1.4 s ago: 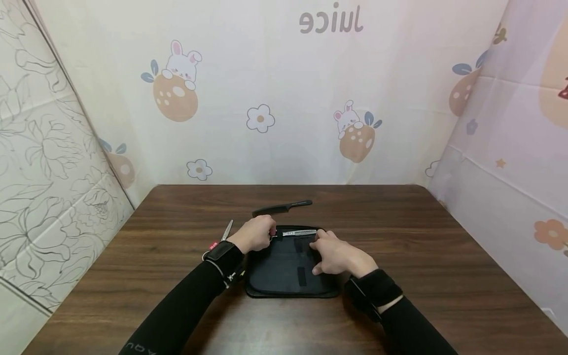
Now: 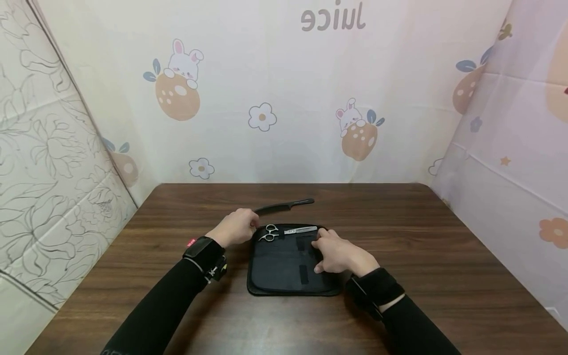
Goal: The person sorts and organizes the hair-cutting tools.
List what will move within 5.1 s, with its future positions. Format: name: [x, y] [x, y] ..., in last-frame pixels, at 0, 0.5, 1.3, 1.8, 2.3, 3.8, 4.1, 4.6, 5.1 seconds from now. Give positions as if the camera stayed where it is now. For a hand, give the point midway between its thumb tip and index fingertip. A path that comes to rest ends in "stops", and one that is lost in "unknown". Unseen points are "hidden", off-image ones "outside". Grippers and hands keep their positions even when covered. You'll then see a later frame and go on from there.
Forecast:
silver straight hair scissors: [227, 237] [227, 237] [227, 237] [228, 244] [229, 243] [234, 236] [239, 233] [251, 229] [261, 224]
left hand: [264, 229] [247, 224] [231, 246] [230, 251] [229, 252] [237, 247] [243, 243] [256, 237] [265, 233]

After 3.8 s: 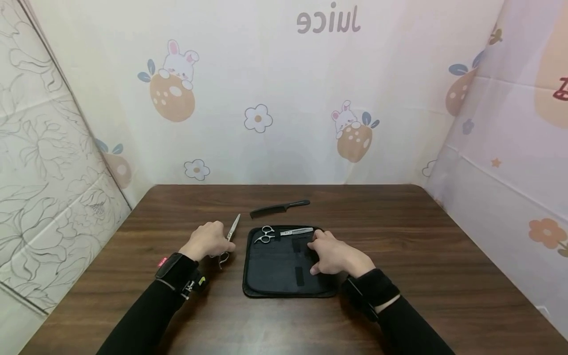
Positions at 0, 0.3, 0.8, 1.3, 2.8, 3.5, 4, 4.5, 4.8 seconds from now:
silver straight hair scissors: [230, 238] [235, 234] [247, 229] [256, 226] [275, 227] [281, 229] [287, 230] [294, 231] [297, 232]
left hand: [233, 248] [238, 245] [252, 239] [261, 235] [283, 234] [289, 236] [295, 237] [301, 239] [304, 239]
right hand: [317, 262] [317, 262] [317, 261] [318, 261] [318, 260] [316, 248] [309, 227] [308, 223] [307, 223]

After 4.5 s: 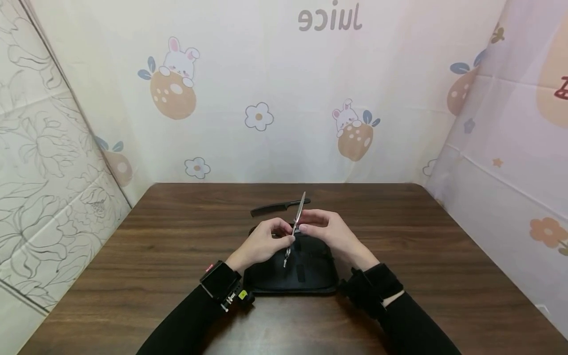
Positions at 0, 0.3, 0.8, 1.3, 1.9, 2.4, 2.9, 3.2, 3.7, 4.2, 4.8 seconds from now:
silver straight hair scissors: [295, 229] [298, 230] [301, 230] [301, 229] [307, 224] [312, 221] [313, 221] [313, 222] [314, 222] stops
left hand: [302, 237] [305, 238] [308, 238] [309, 238] [295, 230] [290, 241] [285, 247] stops
right hand: [309, 221] [307, 222] [309, 221] [309, 221] [315, 216] [318, 214] [320, 216] [320, 217] [320, 218] [316, 222] [318, 226]

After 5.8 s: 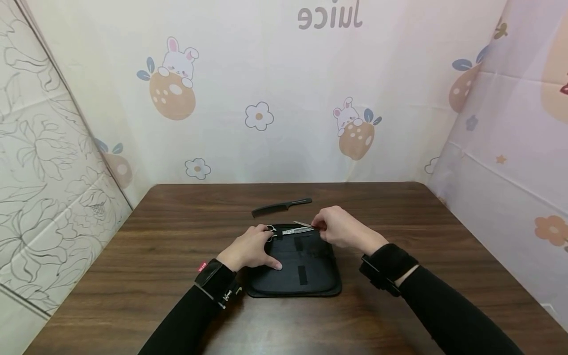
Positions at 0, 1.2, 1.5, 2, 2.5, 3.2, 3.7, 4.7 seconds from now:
silver straight hair scissors: [318, 229] [319, 235] [321, 237] [322, 239] [323, 240] [320, 241] [319, 240] [315, 241]
right hand: [326, 230] [332, 236] [334, 239] [335, 241] [335, 243] [333, 244] [330, 242] [324, 243]

